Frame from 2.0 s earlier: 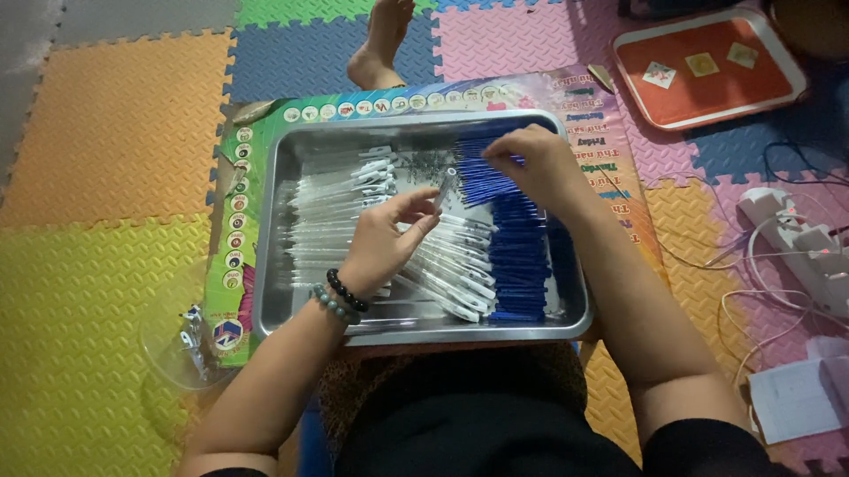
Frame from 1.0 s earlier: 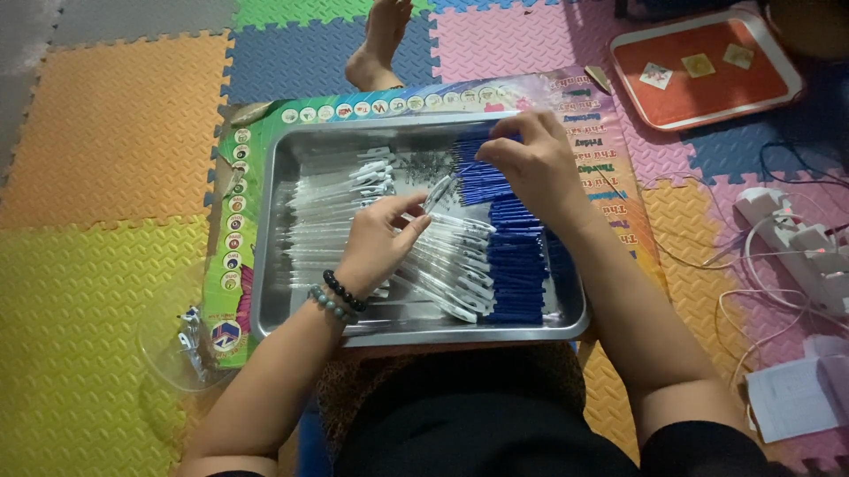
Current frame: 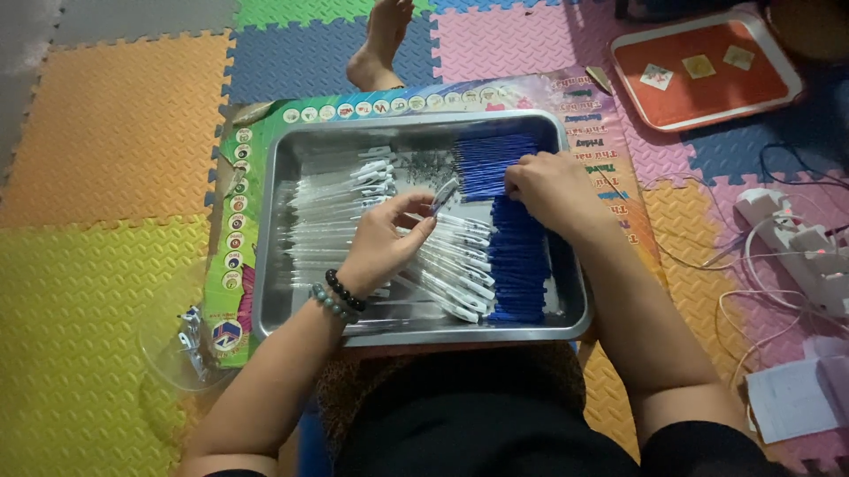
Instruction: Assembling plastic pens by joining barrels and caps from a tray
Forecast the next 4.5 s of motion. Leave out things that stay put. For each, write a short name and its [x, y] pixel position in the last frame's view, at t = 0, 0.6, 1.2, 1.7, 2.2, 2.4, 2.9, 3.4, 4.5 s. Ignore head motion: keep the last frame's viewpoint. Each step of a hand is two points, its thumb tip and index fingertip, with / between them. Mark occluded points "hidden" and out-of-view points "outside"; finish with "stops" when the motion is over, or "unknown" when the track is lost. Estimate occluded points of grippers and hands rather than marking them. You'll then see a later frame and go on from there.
clear pen barrel with white clip: [438, 201] [439, 204] [441, 204] [443, 210] [440, 208] [439, 210] [440, 214] [443, 214] [178, 247]
small blue pen cap: hidden hidden [473, 178] [474, 188] [484, 177] [475, 186] [471, 197] hidden hidden
left hand: [437, 220]/[437, 196] [438, 221]/[438, 197] [438, 221]/[438, 198] [438, 227]/[444, 204] [436, 222]/[442, 200] [435, 222]/[438, 203] [433, 226]/[439, 211] [436, 227]/[443, 210] [179, 276]/[172, 255]
right hand: [510, 193]/[517, 189] [510, 199]/[519, 187] [484, 179]/[474, 171] [478, 180]/[471, 171] [491, 176]/[489, 169] [485, 182]/[476, 178] [476, 191]/[470, 191] [477, 183]/[481, 203] [483, 203]/[442, 194]

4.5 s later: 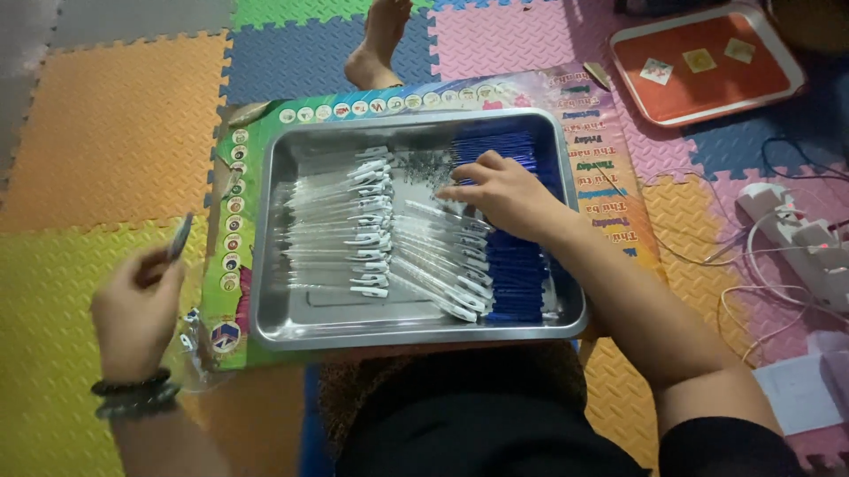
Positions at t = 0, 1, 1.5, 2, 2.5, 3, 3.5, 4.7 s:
clear pen barrel with white clip: hidden hidden [456, 213] [454, 194] [454, 194] [443, 187] stops
left hand: [177, 276]/[170, 255] [437, 216]/[457, 217] [444, 218]/[453, 208] [441, 209]/[449, 192] [442, 210]/[450, 193] [431, 203]/[443, 182] stops
right hand: [482, 202]/[440, 193] [464, 187]/[464, 181] [483, 159]/[486, 151] [487, 156]/[489, 148] [481, 167]/[485, 161] [503, 173]/[502, 172] [502, 147]/[496, 142] [508, 200]/[508, 194]

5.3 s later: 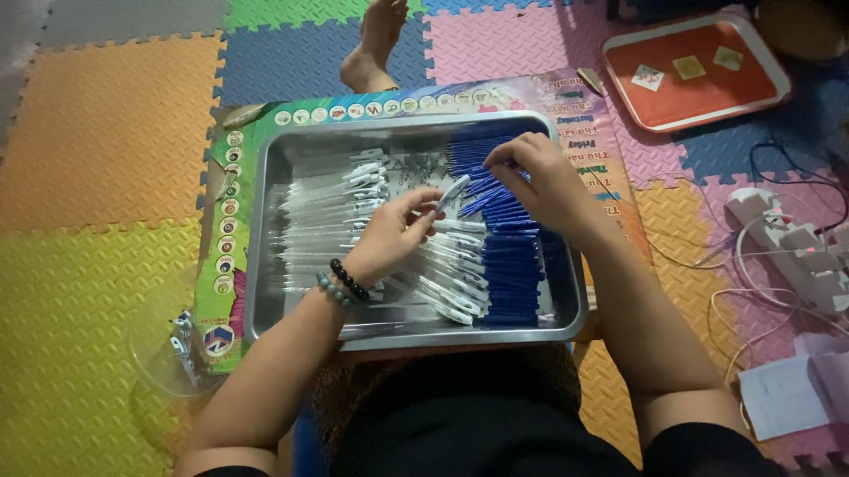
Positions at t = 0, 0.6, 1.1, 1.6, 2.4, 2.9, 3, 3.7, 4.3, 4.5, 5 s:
clear pen barrel with white clip: [444, 199] [447, 203] [447, 202] [448, 203] [395, 161] [176, 339] hidden hidden hidden hidden hidden
left hand: [432, 214]/[446, 193] [434, 216]/[449, 196] [435, 217]/[450, 194] [436, 218]/[448, 200] [372, 194]/[391, 166] [166, 362]/[168, 353] [177, 363]/[176, 355] [406, 204]/[411, 204] [421, 199]/[428, 197] [410, 193]/[417, 184] [409, 197]/[417, 189]
right hand: [494, 170]/[489, 160] [491, 172]/[483, 166] [499, 162]/[495, 153] [495, 180]/[482, 173] [485, 175]/[476, 163] [494, 176]/[489, 172] [496, 177]/[489, 173] [487, 176]/[486, 176] [509, 160]/[500, 146] [519, 151]/[507, 140] [509, 155]/[497, 148]

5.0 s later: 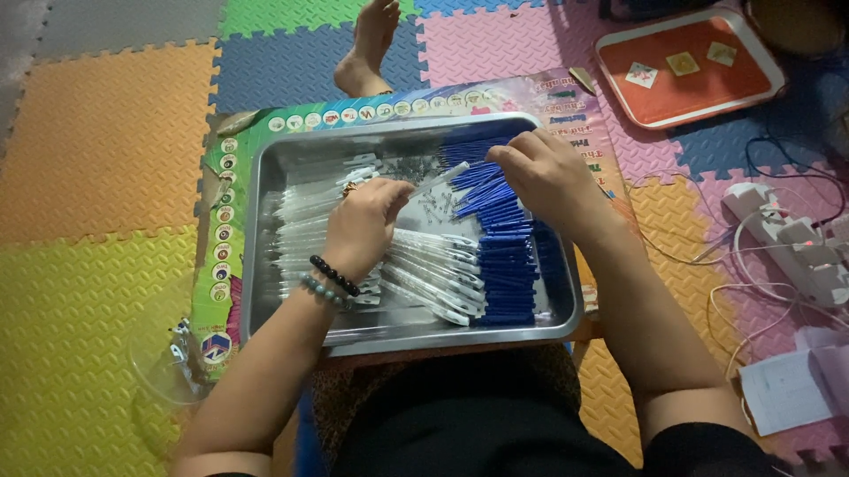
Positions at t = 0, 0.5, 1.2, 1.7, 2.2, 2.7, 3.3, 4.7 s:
clear pen barrel with white clip: [431, 184] [433, 184] [410, 171] [432, 194] [438, 195] [446, 202] [433, 195] [442, 209]
thin blue ink refill: [480, 162] [484, 151] [490, 133] [486, 142] [492, 145] [490, 154] hidden hidden
left hand: [403, 199]/[411, 191] [409, 204]/[416, 196] [417, 190]/[420, 164] [429, 212]/[443, 187] [432, 223]/[450, 200] [432, 231]/[447, 210] [423, 216]/[437, 191] [421, 231]/[444, 203]
right hand: [501, 155]/[489, 148] [511, 145]/[484, 134] [509, 143]/[504, 132] [523, 123]/[511, 124] [526, 120]/[523, 122] [519, 129]/[516, 128] [495, 189]/[497, 182] [478, 181]/[481, 176]

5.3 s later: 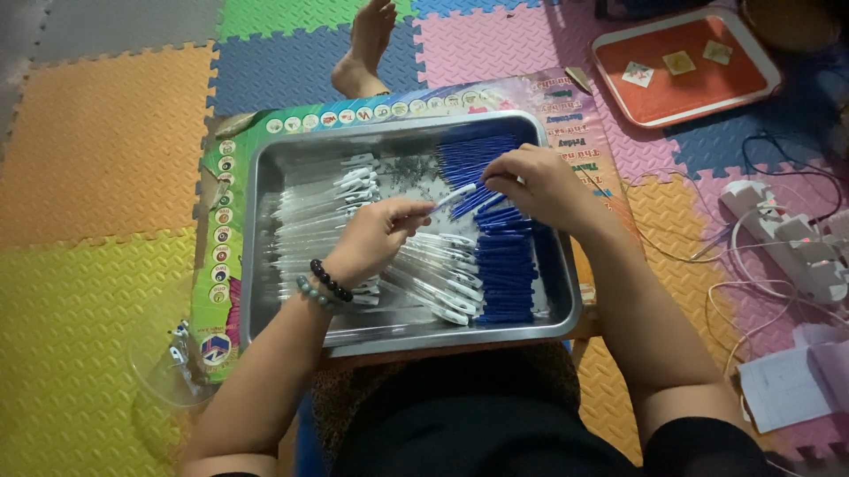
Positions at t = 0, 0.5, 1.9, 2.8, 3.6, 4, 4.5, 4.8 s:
clear pen barrel with white clip: [438, 205] [439, 211] [408, 183] hidden hidden hidden hidden hidden
left hand: [418, 220]/[434, 205] [416, 225]/[435, 210] [380, 208]/[402, 184] [140, 227]/[127, 220] [443, 214]/[448, 196] [445, 220]/[448, 200] [438, 214]/[441, 194] [436, 216]/[437, 198]
right hand: [489, 183]/[486, 175] [482, 195]/[483, 197] [485, 157]/[485, 195] [467, 226]/[470, 224] [490, 161]/[494, 142] [470, 183]/[471, 172] [496, 197]/[503, 192] [500, 202]/[503, 190]

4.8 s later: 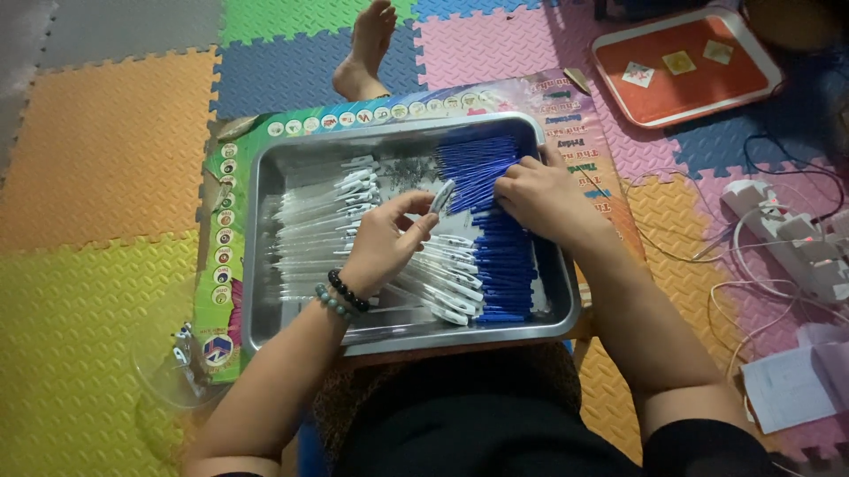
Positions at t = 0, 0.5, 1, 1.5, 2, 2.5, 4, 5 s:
clear pen barrel with white clip: [436, 205] [431, 224] [433, 229] [434, 229] [437, 219] [440, 222] [438, 212] [440, 210]
thin blue ink refill: hidden hidden [476, 188] [477, 166] [488, 166] [493, 181] hidden hidden
left hand: [436, 217]/[437, 199] [429, 224]/[424, 164] [432, 231]/[432, 175] [432, 228]/[430, 174] [437, 230]/[442, 186] [437, 232]/[450, 200] [430, 224]/[442, 202] [434, 220]/[441, 205]
right hand: [500, 204]/[503, 192] [495, 218]/[501, 203] [490, 186]/[493, 179] [493, 154]/[496, 148] [523, 132]/[516, 145] [520, 135]/[510, 150] [487, 177]/[480, 173] [480, 191]/[474, 186]

